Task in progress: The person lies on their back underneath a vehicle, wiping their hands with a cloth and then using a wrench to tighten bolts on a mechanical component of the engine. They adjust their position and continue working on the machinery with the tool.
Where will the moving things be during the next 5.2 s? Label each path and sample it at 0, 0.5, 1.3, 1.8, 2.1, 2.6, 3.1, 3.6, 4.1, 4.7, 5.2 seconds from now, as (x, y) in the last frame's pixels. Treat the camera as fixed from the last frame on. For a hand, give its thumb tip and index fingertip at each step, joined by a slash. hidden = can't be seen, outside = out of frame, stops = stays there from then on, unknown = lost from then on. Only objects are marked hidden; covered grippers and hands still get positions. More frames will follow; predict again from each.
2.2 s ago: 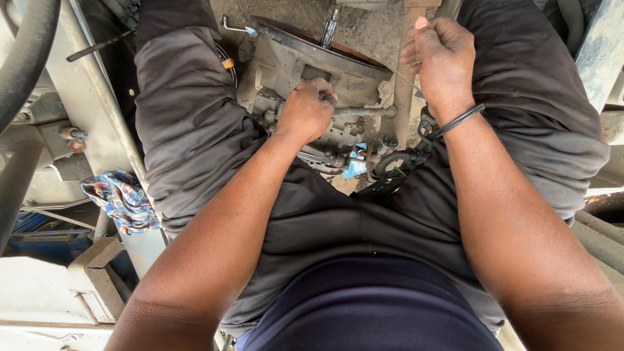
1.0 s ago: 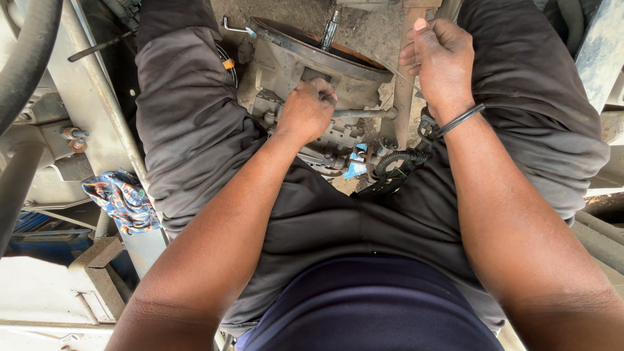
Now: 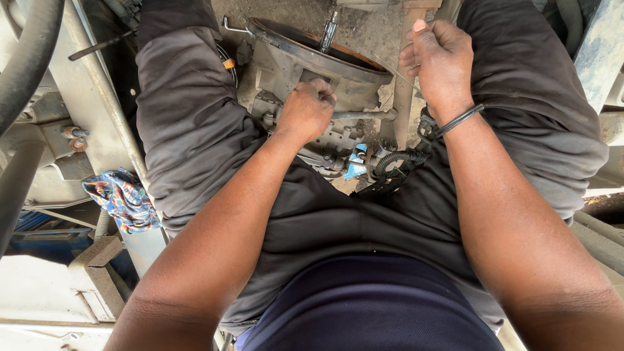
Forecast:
left hand: (332, 97)/(328, 93) (332, 97)/(329, 93) (333, 98)/(329, 92) (332, 98)/(329, 93) (333, 97)/(328, 92) (333, 98)/(328, 93) (332, 97)/(328, 92) (334, 98)/(330, 93) (336, 100)/(330, 94) (350, 88)/(340, 92) (461, 343)/(390, 321)

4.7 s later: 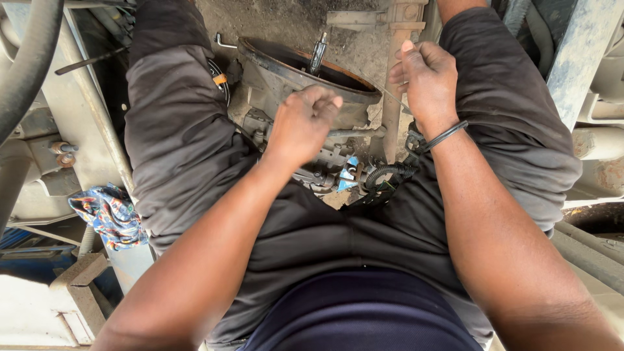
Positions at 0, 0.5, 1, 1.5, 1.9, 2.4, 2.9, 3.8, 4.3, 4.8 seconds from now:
left hand: (339, 100)/(330, 104) outside/(378, 337) outside (416, 253)/(353, 258) (301, 30)/(291, 62) (306, 39)/(298, 67) (308, 43)/(299, 71) (314, 45)/(304, 73) (314, 46)/(303, 74) (309, 45)/(301, 73)

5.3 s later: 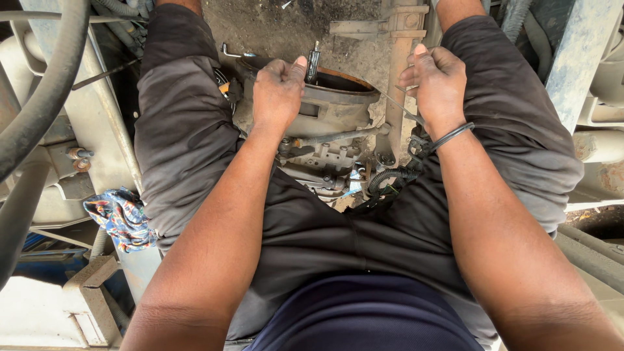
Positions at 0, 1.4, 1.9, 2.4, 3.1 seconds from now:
grey metal gearbox with bell housing: (309, 133) (318, 131) (317, 110) (319, 97) (319, 96)
left hand: (304, 57)/(297, 83) (303, 55)/(301, 79) (305, 57)/(300, 83) (305, 60)/(301, 85) (303, 72)/(299, 94)
right hand: (419, 46)/(410, 62) (419, 49)/(410, 67) (419, 52)/(409, 68) (423, 48)/(412, 65) (454, 38)/(440, 50)

